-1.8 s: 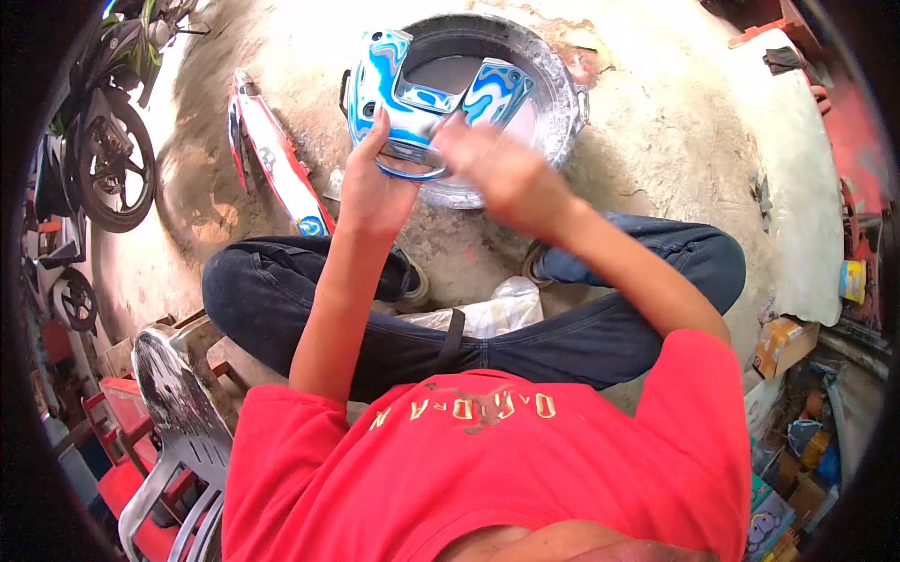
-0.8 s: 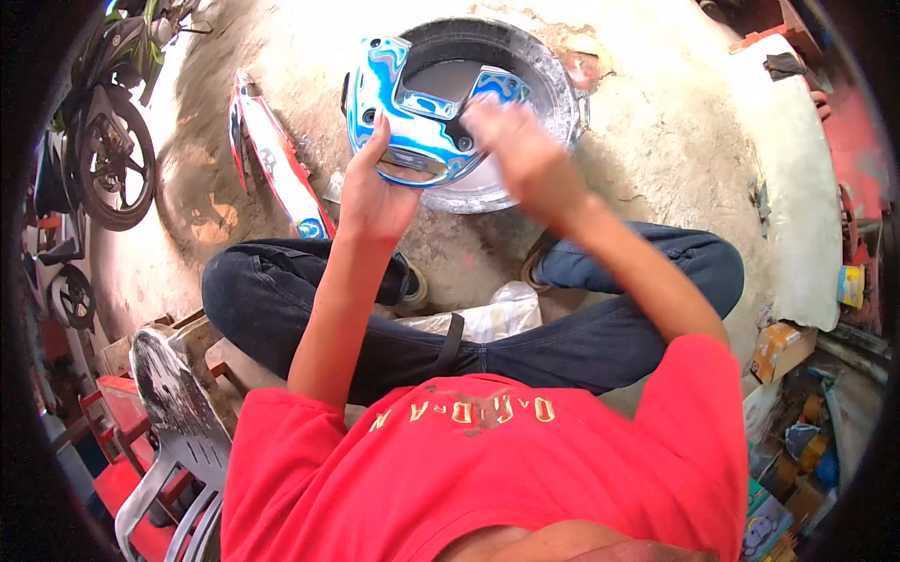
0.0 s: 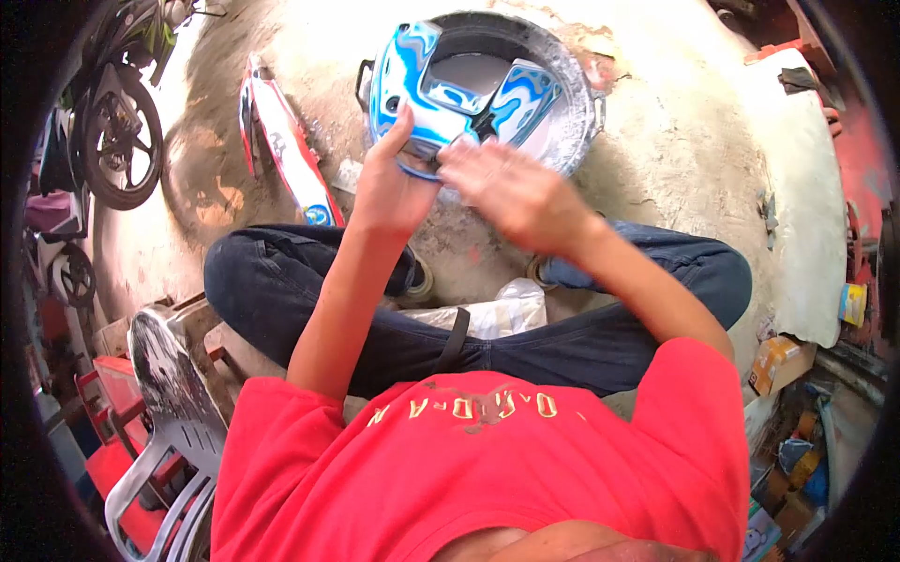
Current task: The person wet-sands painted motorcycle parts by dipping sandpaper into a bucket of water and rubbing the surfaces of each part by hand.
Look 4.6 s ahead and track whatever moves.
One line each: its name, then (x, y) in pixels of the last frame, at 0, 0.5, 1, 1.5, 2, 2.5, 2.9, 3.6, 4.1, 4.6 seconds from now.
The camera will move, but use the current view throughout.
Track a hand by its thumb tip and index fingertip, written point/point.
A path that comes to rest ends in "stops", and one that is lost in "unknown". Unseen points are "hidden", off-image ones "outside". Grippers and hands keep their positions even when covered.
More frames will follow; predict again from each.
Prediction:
blue and white U-shaped motorcycle panel: (443, 125) (437, 122) (422, 120) (422, 119) (418, 116) (427, 120) (431, 118) (441, 124) (433, 117) (441, 119)
small dark piece of sandpaper: hidden hidden (436, 164) (523, 79) (434, 161) (528, 63) hidden hidden hidden (543, 74)
left hand: (404, 106)/(428, 90) (392, 105)/(419, 88) (377, 104)/(402, 87) (379, 104)/(401, 88) (373, 102)/(396, 86) (382, 102)/(408, 87) (384, 101)/(412, 84) (400, 101)/(428, 82) (392, 105)/(424, 86) (393, 102)/(425, 80)
right hand: (484, 189)/(450, 167) (557, 103)/(534, 70) (493, 180)/(461, 155) (538, 114)/(521, 81) (486, 180)/(456, 152) (545, 97)/(527, 64) (547, 101)/(532, 66) (547, 111)/(519, 75) (496, 167)/(458, 138) (566, 95)/(549, 61)

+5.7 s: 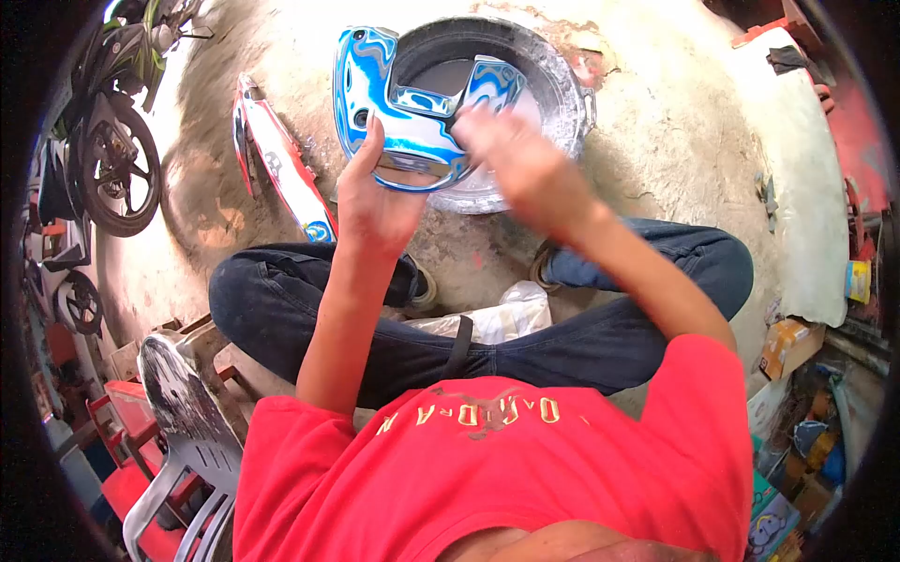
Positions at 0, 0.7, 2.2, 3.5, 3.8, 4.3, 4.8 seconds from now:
right hand: (496, 154)/(463, 125) (480, 173)/(448, 143) (537, 101)/(508, 59) (517, 130)/(480, 96) (489, 170)/(445, 147) (536, 112)/(502, 76) (488, 175)/(443, 152)

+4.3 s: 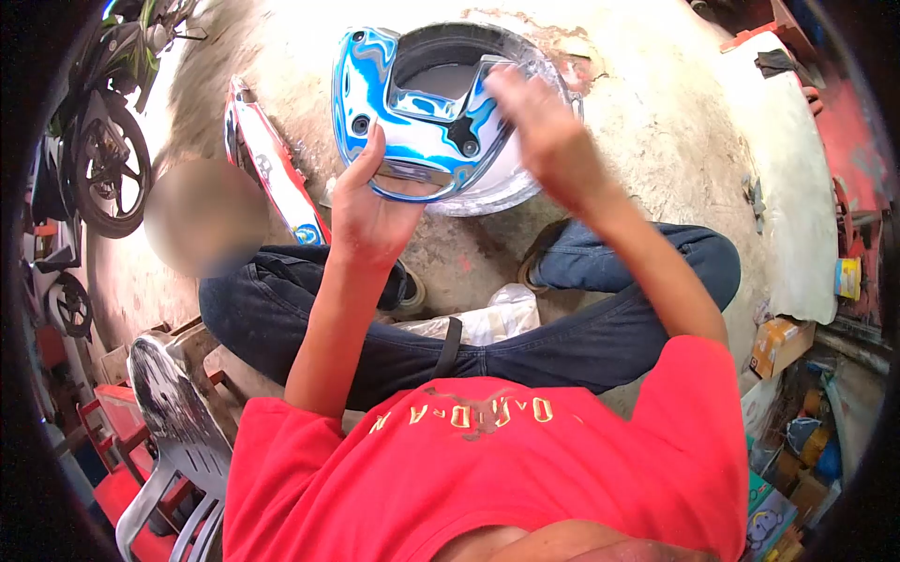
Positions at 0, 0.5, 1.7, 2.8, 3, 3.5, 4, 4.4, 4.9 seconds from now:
blue and white U-shaped motorcycle panel: (416, 138) (404, 134) (409, 134) (403, 132) (409, 132) (399, 133) (412, 137) stops
small dark piece of sandpaper: hidden hidden hidden (397, 193) (507, 74) (417, 167) hidden hidden hidden
left hand: (366, 128)/(399, 104) (361, 129)/(394, 106) (360, 125)/(392, 98) (345, 131)/(377, 105) (356, 126)/(390, 101) (355, 127)/(388, 102) (365, 126)/(396, 102) stops
right hand: (525, 115)/(493, 79) (478, 175)/(435, 152) (515, 120)/(488, 89) (456, 212)/(413, 199) (535, 99)/(509, 63) (473, 181)/(433, 160) (528, 111)/(500, 76) (473, 177)/(442, 143) (511, 113)/(492, 74)

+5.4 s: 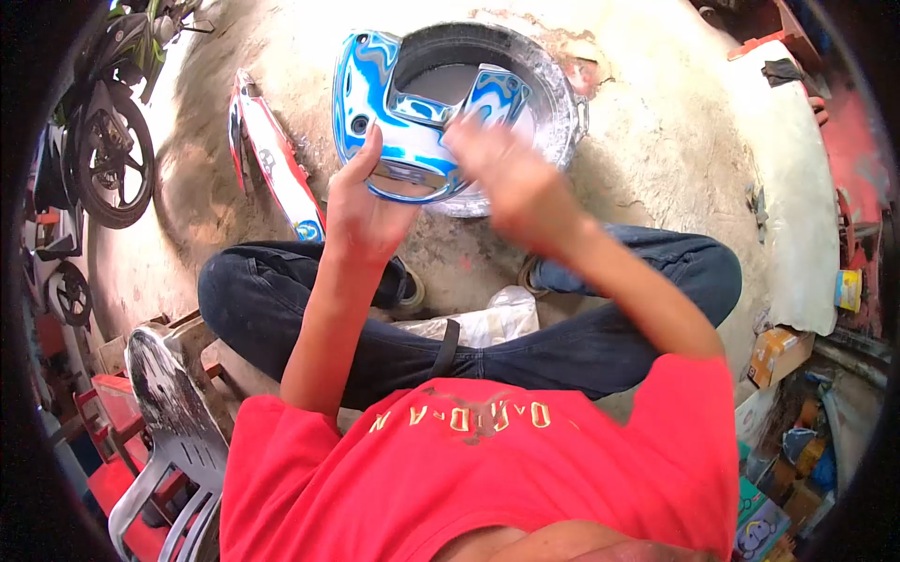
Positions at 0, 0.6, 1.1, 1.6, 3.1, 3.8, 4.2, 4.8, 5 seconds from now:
small dark piece of sandpaper: hidden hidden (415, 173) (517, 69) hidden hidden (528, 78) (518, 70) (515, 68)
right hand: (484, 167)/(455, 133) (532, 110)/(511, 75) (481, 174)/(444, 141) (546, 100)/(524, 59) (488, 170)/(450, 140) (513, 137)/(479, 105) (546, 93)/(525, 55) (511, 137)/(480, 101) (483, 175)/(449, 139)

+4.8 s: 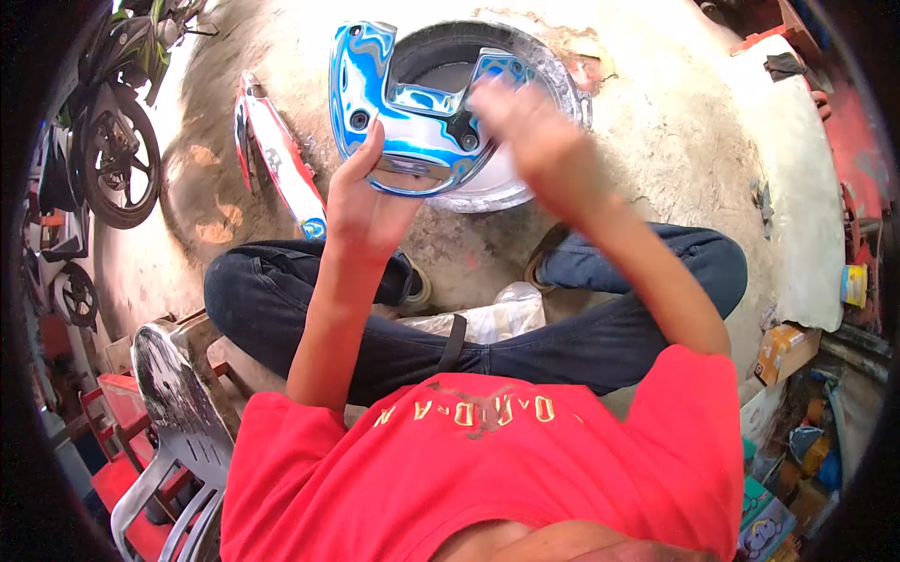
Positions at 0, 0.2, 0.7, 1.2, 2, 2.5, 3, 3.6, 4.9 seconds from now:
small dark piece of sandpaper: (518, 64) (515, 61) (506, 55) hidden hidden hidden hidden (401, 173) hidden
right hand: (513, 129)/(482, 94) (486, 166)/(451, 130) (539, 96)/(516, 62) (481, 164)/(442, 133) (525, 107)/(492, 69) (484, 151)/(460, 118) (509, 127)/(475, 89) (469, 182)/(425, 156) (489, 160)/(452, 127)

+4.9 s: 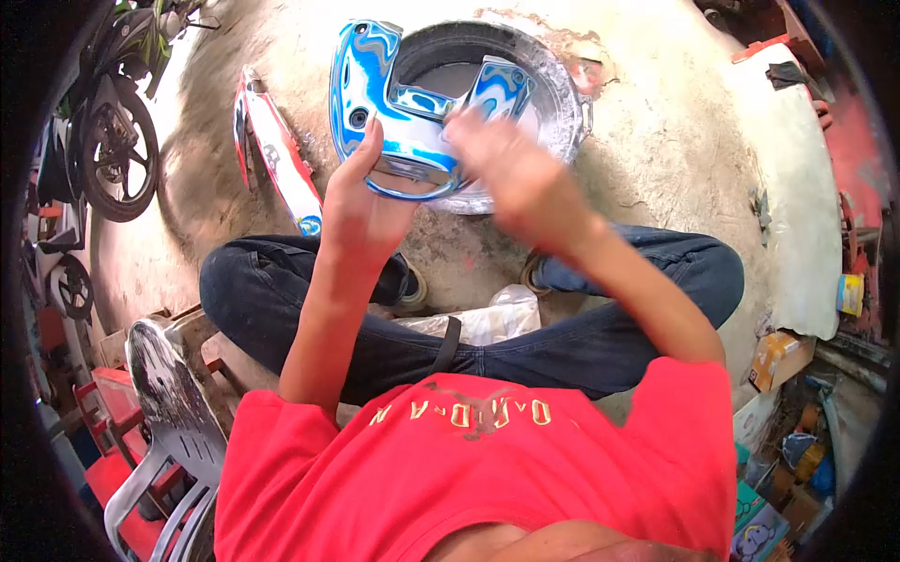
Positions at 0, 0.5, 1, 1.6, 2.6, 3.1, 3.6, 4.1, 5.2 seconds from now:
blue and white U-shaped motorcycle panel: (413, 133) (417, 134) (403, 131) (409, 132) (411, 119) (436, 83) (452, 68) (454, 68) (421, 87)
small dark piece of sandpaper: hidden hidden hidden hidden hidden (487, 123) (500, 60) (496, 23) (455, 61)
left hand: (369, 122)/(406, 99) (359, 127)/(397, 101) (350, 123)/(387, 95) (346, 118)/(384, 94) (377, 102)/(396, 89) (424, 80)/(418, 68) (442, 56)/(430, 31) (420, 45)/(426, 22) (374, 64)/(392, 32)
right hand: (489, 163)/(454, 129) (517, 119)/(492, 80) (493, 164)/(457, 129) (529, 125)/(499, 87) (523, 140)/(525, 139) (490, 113)/(494, 115) (505, 64)/(484, 41) (521, 29)/(494, 7) (491, 92)/(454, 56)

